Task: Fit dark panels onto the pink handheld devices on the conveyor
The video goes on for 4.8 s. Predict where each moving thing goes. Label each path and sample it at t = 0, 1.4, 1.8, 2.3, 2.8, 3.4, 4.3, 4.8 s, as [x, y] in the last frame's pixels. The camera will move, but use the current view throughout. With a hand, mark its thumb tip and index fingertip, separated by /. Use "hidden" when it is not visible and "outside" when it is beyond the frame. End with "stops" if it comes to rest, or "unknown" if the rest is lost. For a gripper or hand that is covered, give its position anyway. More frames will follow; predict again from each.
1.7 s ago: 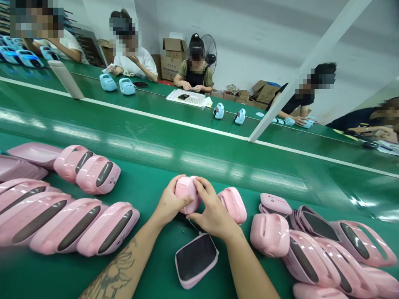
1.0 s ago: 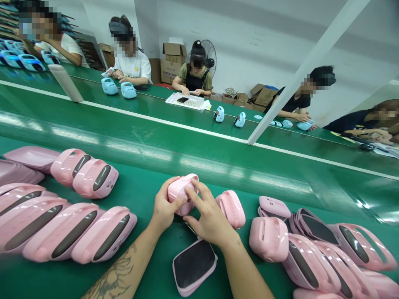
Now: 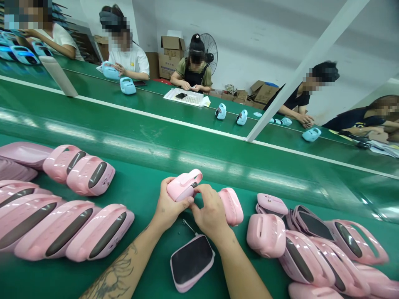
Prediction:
pink handheld device with handle: [183, 186] [191, 192] [192, 192] [194, 192] [194, 191] [193, 193] [188, 185] [198, 184]
left hand: [192, 196]/[176, 180] [191, 199]/[187, 179] [188, 199]/[187, 179] [188, 197]/[187, 180] [189, 198]/[186, 180] [194, 203]/[186, 180] [172, 175]/[174, 171] [185, 189]/[183, 178]
right hand: [191, 199]/[192, 192] [200, 192]/[201, 183] [193, 196]/[199, 184] [193, 194]/[199, 187] [192, 194]/[200, 185] [191, 198]/[197, 191] [198, 193]/[206, 173] [193, 198]/[211, 174]

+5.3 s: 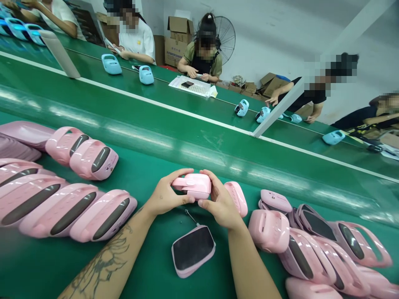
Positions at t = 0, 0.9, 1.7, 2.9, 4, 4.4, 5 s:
left hand: [197, 198]/[192, 170] [196, 202]/[194, 174] [195, 205]/[194, 172] [198, 202]/[194, 175] stops
right hand: [199, 201]/[202, 172] [193, 196]/[200, 174] [196, 199]/[207, 174] [195, 197]/[208, 172] [199, 192]/[207, 170] [196, 194]/[206, 170] [193, 193]/[202, 173]

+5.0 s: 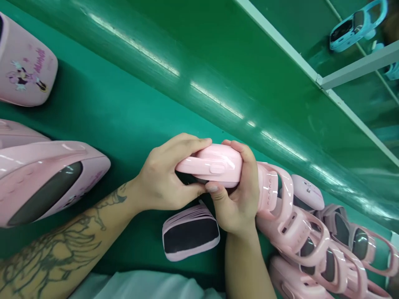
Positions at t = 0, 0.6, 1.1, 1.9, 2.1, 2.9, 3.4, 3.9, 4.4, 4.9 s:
pink handheld device with handle: [213, 165] [244, 207] hidden [307, 69] [297, 84] hidden hidden hidden hidden hidden
pink handheld device with handle: [274, 191] [274, 191] [274, 191] [274, 191] [274, 191] [225, 171] [193, 134] [190, 140] [175, 115] [203, 144]
dark panel with pink rim: [191, 234] [191, 234] [191, 234] [191, 234] [191, 234] [191, 234] [189, 236] [272, 174] [237, 149] [238, 149]
left hand: [212, 180]/[219, 147] [205, 183]/[204, 125] [204, 176]/[203, 123] [200, 162]/[208, 145] [201, 156]/[207, 141] [210, 196]/[219, 125] [173, 136]/[197, 108] [151, 140]/[197, 107] [109, 106]/[188, 92] [164, 127]/[201, 117]
right hand: [208, 185]/[230, 145] [263, 172]/[252, 141] [231, 171]/[258, 142] [277, 84]/[280, 87] [274, 96]/[281, 94] [292, 131]/[259, 130] [218, 227]/[217, 235] [302, 185]/[294, 194] [279, 156]/[266, 163] [248, 162]/[243, 158]

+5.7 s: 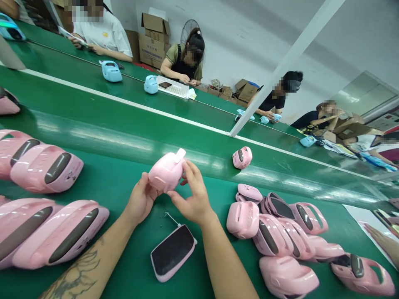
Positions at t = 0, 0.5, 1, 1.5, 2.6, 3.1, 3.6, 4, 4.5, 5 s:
pink handheld device with handle: [166, 171] [170, 182] [173, 182] [169, 180] [164, 184] stops
dark panel with pink rim: [173, 183] [178, 189] [185, 183] [183, 181] [177, 186] stops
left hand: [147, 171]/[162, 171] [162, 188]/[169, 170] [177, 200]/[172, 168] [173, 197]/[170, 166] [171, 188]/[167, 171] [171, 190]/[163, 172] [171, 191]/[165, 169] [173, 191]/[164, 168] [174, 188]/[165, 171] [173, 190]/[164, 168]
right hand: [169, 194]/[184, 162] [183, 185]/[187, 163] [174, 196]/[189, 163] [173, 201]/[188, 163] [166, 205]/[179, 166] [168, 205]/[176, 167] [166, 207]/[175, 168] [167, 208]/[175, 168] [165, 210]/[177, 166] [161, 210]/[177, 166]

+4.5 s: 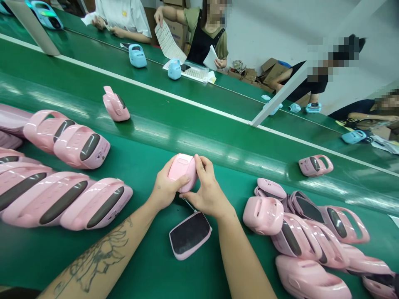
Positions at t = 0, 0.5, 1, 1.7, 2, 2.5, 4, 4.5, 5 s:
pink handheld device with handle: [183, 172] [183, 171] [182, 172] [178, 177] [178, 176] [183, 180] [174, 174] [203, 181] [218, 177]
dark panel with pink rim: [191, 176] [192, 174] [191, 176] [185, 187] [185, 186] [186, 193] [173, 187] [203, 197] [218, 195]
left hand: [191, 174]/[182, 157] [191, 176]/[180, 153] [189, 173]/[186, 159] [187, 174]/[178, 160] [190, 175]/[179, 157] [184, 186]/[185, 161] unknown
right hand: [181, 194]/[195, 152] [178, 194]/[195, 152] [182, 195]/[190, 154] [182, 197]/[182, 160] [184, 196]/[182, 162] [192, 183]/[197, 159] [188, 180]/[189, 161] [240, 192]/[212, 165] [265, 182]/[225, 156]

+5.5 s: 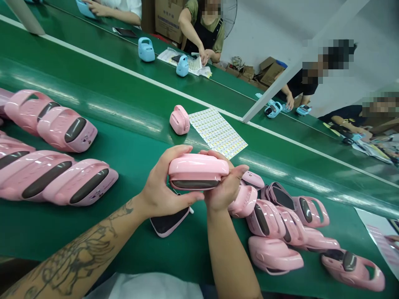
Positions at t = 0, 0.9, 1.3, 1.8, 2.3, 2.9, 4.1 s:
pink handheld device with handle: [198, 171] [164, 173] [177, 168] [184, 175] [186, 174] [188, 171] [200, 196]
dark panel with pink rim: [196, 187] [158, 185] [173, 178] [181, 184] [184, 182] [187, 180] [195, 211]
left hand: [203, 195]/[191, 150] [141, 171]/[157, 161] [168, 181]/[151, 137] [183, 190]/[188, 154] [184, 187]/[192, 166] [189, 182]/[192, 166] [192, 218]/[196, 171]
right hand: [245, 164]/[203, 155] [159, 211]/[182, 150] [173, 193]/[184, 153] [184, 185]/[188, 161] [183, 181]/[187, 159] [184, 179]/[185, 159] [196, 219]/[214, 180]

